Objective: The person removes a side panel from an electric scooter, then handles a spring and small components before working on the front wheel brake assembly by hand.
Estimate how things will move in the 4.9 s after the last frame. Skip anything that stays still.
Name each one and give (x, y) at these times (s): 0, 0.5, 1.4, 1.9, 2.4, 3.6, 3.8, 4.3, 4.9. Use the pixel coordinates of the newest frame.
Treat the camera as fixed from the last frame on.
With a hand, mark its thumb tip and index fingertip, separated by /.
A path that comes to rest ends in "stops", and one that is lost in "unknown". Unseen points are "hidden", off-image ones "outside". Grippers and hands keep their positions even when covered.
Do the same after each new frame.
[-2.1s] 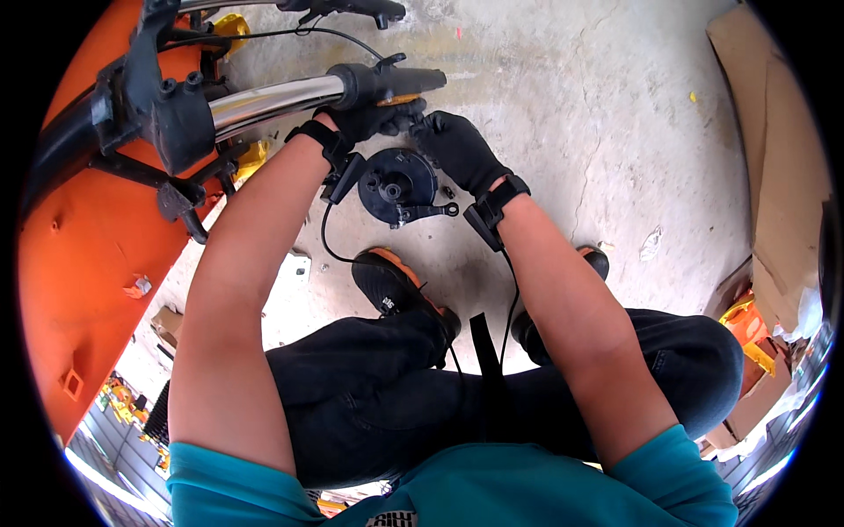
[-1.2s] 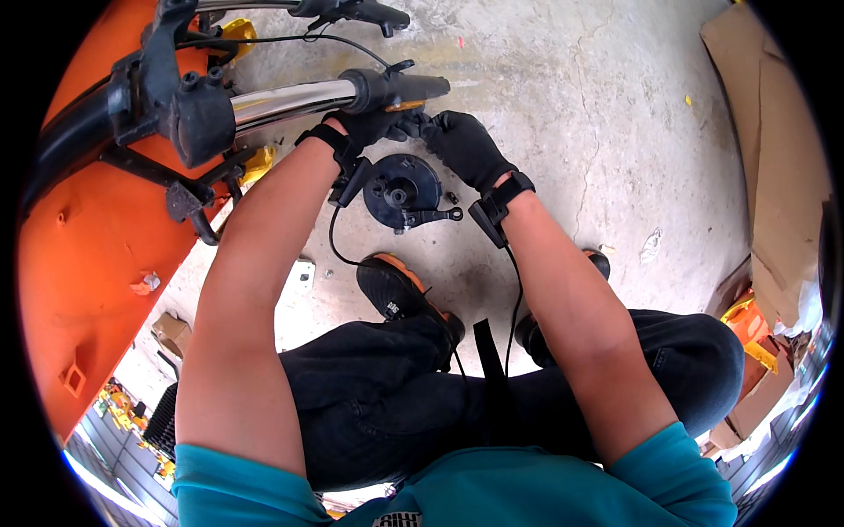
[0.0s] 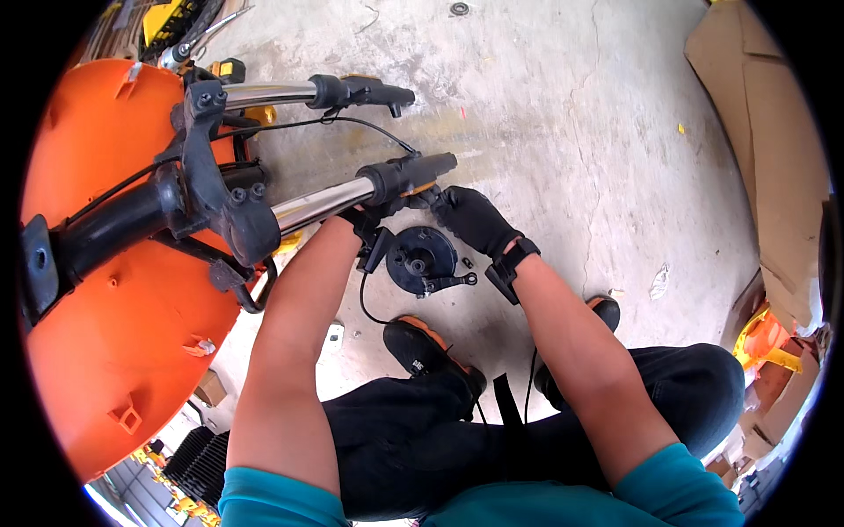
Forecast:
left hand: (417, 175)/(429, 169) (410, 194)/(411, 182) (423, 169)/(429, 174) (413, 152)/(430, 160) (410, 153)/(432, 168) (421, 195)/(420, 181) (422, 200)/(423, 190) (422, 197)/(417, 188) (432, 210)/(422, 215)
right hand: (438, 210)/(443, 213) (435, 213)/(440, 216) (486, 198)/(489, 207) (465, 261)/(468, 247) (472, 257)/(468, 251) (446, 229)/(451, 219) (454, 227)/(456, 223) (433, 193)/(433, 204) (433, 200)/(416, 192)

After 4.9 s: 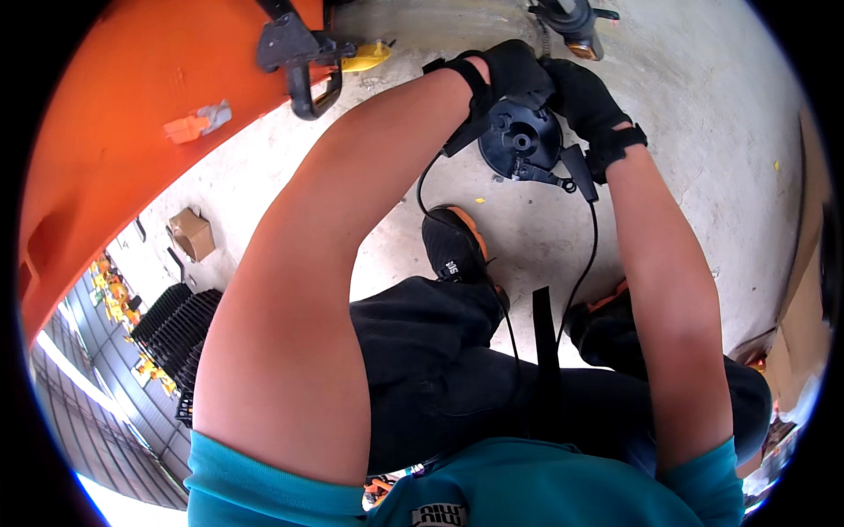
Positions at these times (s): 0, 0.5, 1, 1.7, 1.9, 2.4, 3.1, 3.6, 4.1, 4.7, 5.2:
round black drum brake plate with lever: (521, 140) (521, 140) (521, 140) (523, 140) (520, 140) (520, 124) (516, 129) (515, 113) (516, 103) (517, 104) (522, 96)
black brake cable: hidden hidden outside outside outside outside outside outside outside (532, 20) outside
long thin coil spring: (545, 41) (564, 71) (581, 106) (599, 152) stops
left hand: (548, 92)/(532, 93) (533, 23)/(529, 34) (572, 41)/(564, 38) (534, 42)/(530, 56) (535, 44)/(530, 58) (532, 49)/(533, 55) (538, 51)/(539, 57) (546, 52)/(547, 51) (529, 66)/(529, 62) (525, 64)/(515, 55) (536, 99)/(520, 47)
right hand: (551, 84)/(535, 68) (570, 103)/(566, 113) (590, 137)/(585, 144) (547, 151)/(551, 149) (544, 151)/(546, 151) (543, 149)/(545, 148) (539, 151)/(542, 149) (542, 131)/(545, 131) (555, 99)/(569, 96) (544, 100)/(549, 107) (555, 94)/(554, 106)

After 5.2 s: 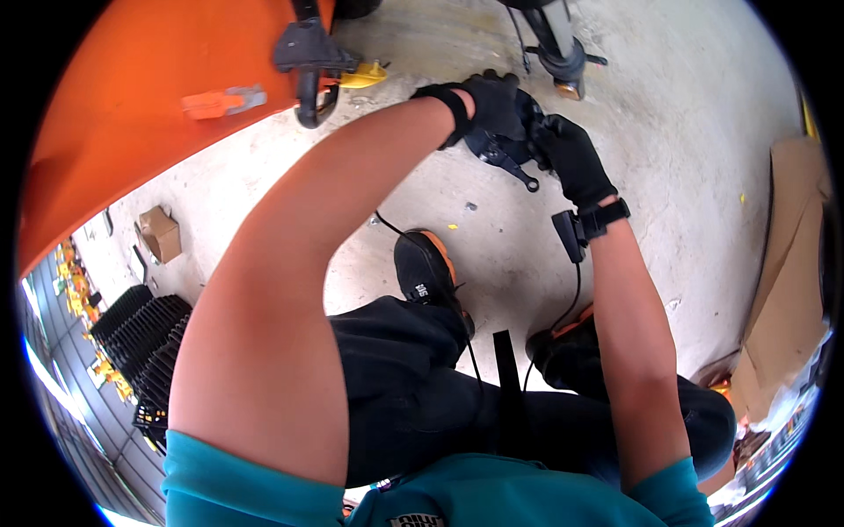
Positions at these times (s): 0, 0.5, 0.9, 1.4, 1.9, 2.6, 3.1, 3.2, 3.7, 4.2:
round black drum brake plate with lever: (505, 129) (501, 135) (494, 112) (508, 112) (508, 114) (503, 106) (508, 106) (506, 106) (511, 112) (507, 105)
black brake cable: (518, 36) (515, 30) (510, 24) (510, 18) (514, 22) (516, 27) (521, 30) stops
left hand: (516, 133)/(507, 82) (522, 138)/(501, 109) (505, 131)/(503, 108) (500, 85)/(511, 84) (509, 85)/(510, 83) (499, 71)/(502, 68) (513, 78)/(511, 77) (508, 82)/(505, 77) (507, 77)/(507, 78) (524, 71)/(523, 65)
right hand: (536, 129)/(534, 140) (543, 125)/(539, 137) (545, 135)/(540, 147) (549, 135)/(544, 149) (552, 134)/(550, 145) (551, 138)/(551, 146) (550, 139)/(544, 150) (551, 138)/(544, 150) (553, 138)/(548, 152) (554, 135)/(545, 145)

